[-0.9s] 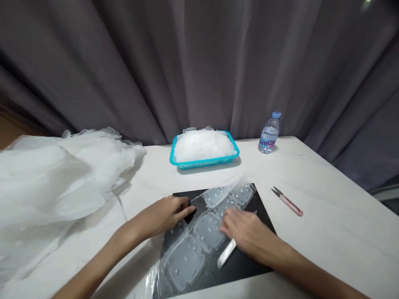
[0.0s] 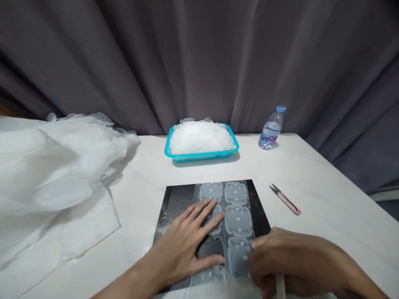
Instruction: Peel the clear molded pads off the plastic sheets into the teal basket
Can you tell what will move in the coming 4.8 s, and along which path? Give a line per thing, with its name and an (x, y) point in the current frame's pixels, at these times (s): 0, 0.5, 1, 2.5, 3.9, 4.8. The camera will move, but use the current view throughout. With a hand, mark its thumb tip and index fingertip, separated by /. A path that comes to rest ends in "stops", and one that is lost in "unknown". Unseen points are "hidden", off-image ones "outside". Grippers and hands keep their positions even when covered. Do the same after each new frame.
clear plastic sheet of molded pads: (223, 241) (213, 237) stops
white craft knife: (280, 285) (270, 229) (265, 204) (263, 211) (262, 175) (241, 196)
clear molded pad: (236, 193) (224, 197) (224, 197) (224, 197) (223, 182) (211, 204)
clear molded pad: (211, 192) (189, 196) stops
left hand: (222, 264)/(227, 213) (217, 220)/(217, 208) (227, 220)/(229, 195) (228, 222)/(229, 195) (215, 190)/(217, 196) (222, 200)/(217, 196)
right hand: (277, 272)/(275, 298) (252, 213)/(250, 226) (238, 209)/(239, 215) (245, 212)/(241, 215) (232, 178)/(230, 184) (222, 198)/(223, 201)

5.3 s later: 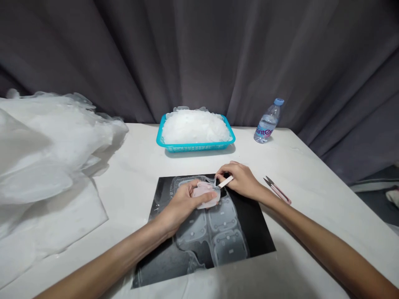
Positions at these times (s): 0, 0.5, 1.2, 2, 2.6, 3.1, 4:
white craft knife: (226, 182) (227, 180) (236, 167) (255, 211) (247, 187) (249, 190) (244, 187)
clear molded pad: (206, 195) (208, 196) (214, 195) (215, 192) (209, 185) (211, 187) (212, 191)
left hand: (220, 192)/(211, 192) (215, 183)/(211, 193) (209, 195)/(215, 193) (201, 199)/(211, 193) (208, 189)/(207, 189) (206, 195)/(208, 194) (209, 190)/(207, 190)
right hand: (220, 178)/(218, 181) (211, 184)/(215, 188) (227, 161)/(225, 162) (226, 195)/(223, 190) (221, 182)/(219, 178) (220, 186)/(219, 186) (217, 184)/(217, 180)

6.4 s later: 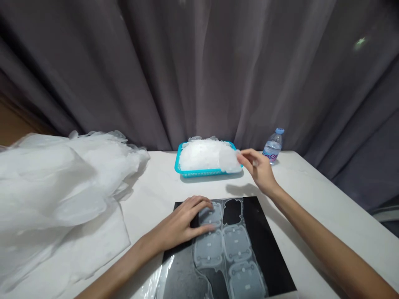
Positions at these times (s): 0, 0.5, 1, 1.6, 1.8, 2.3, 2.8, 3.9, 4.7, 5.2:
white craft knife: (258, 222) (251, 224) (245, 226) (241, 233) (240, 232) (239, 237) (243, 235) (254, 187) (236, 214) (227, 197)
clear molded pad: (211, 213) (211, 213) (211, 213) (211, 213) (211, 213) (211, 213) (211, 213) (220, 193) (212, 224) hidden
left hand: (213, 229)/(215, 212) (210, 239)/(213, 212) (212, 245)/(220, 217) (215, 246)/(220, 215) (214, 247)/(220, 215) (215, 245)/(220, 214) (212, 244)/(219, 215) (217, 216)/(209, 207) (221, 220)/(217, 223) (223, 247)/(234, 247)
right hand: (237, 156)/(237, 159) (239, 146)/(231, 155) (222, 231)/(222, 231) (223, 234)/(217, 236) (222, 233)/(216, 235) (222, 236)/(215, 238) (225, 234)/(221, 236) (227, 188)/(227, 191) (215, 211)/(222, 217) (224, 192)/(226, 197)

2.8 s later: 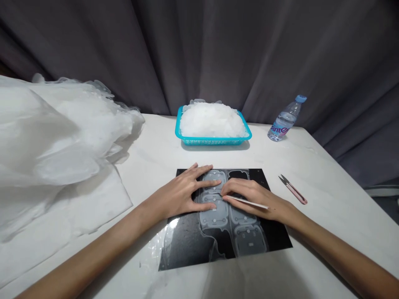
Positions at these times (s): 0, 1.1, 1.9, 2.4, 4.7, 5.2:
clear plastic sheet of molded pads: (229, 221) (229, 221) (229, 221) (228, 215) stops
white craft knife: (246, 202) (264, 156) (241, 182) (229, 166) hidden (268, 160)
clear molded pad: (214, 180) (227, 160) (216, 191) hidden hidden hidden
left hand: (213, 208)/(220, 182) (221, 184)/(210, 174) (225, 187)/(219, 190) (228, 212)/(238, 212) (204, 184)/(206, 169) (198, 171)/(198, 171)
right hand: (228, 200)/(223, 201) (234, 155)/(232, 160) (220, 178)/(225, 185) (226, 161)/(228, 166) unknown

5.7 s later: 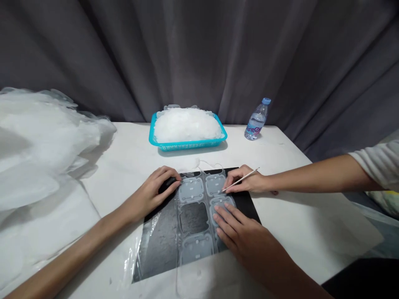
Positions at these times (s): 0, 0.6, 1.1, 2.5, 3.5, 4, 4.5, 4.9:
white craft knife: (241, 172) (239, 186) (253, 203) (273, 172) (240, 160) (246, 162) (248, 162) (246, 153)
left hand: (180, 183)/(181, 182) (159, 191)/(161, 192) (185, 267)/(201, 249) (225, 182)/(223, 180) (229, 187)/(225, 184) (230, 186)/(215, 185) unknown

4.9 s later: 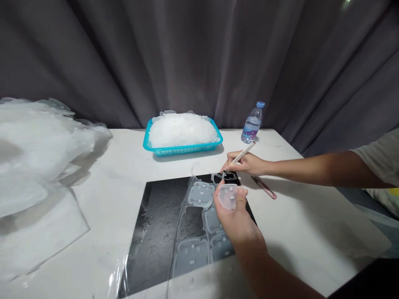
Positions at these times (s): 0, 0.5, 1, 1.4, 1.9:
white craft knife: (240, 156) (256, 148) (272, 158) (278, 164) (278, 162)
left hand: (242, 185)/(222, 182) (238, 175)/(221, 173) (238, 176)/(219, 174) (239, 177)/(219, 175) (241, 179)/(223, 175)
right hand: (224, 170)/(231, 171) (238, 156)/(247, 159) (257, 170)/(261, 171) (262, 183)/(268, 184) (262, 179)/(267, 181)

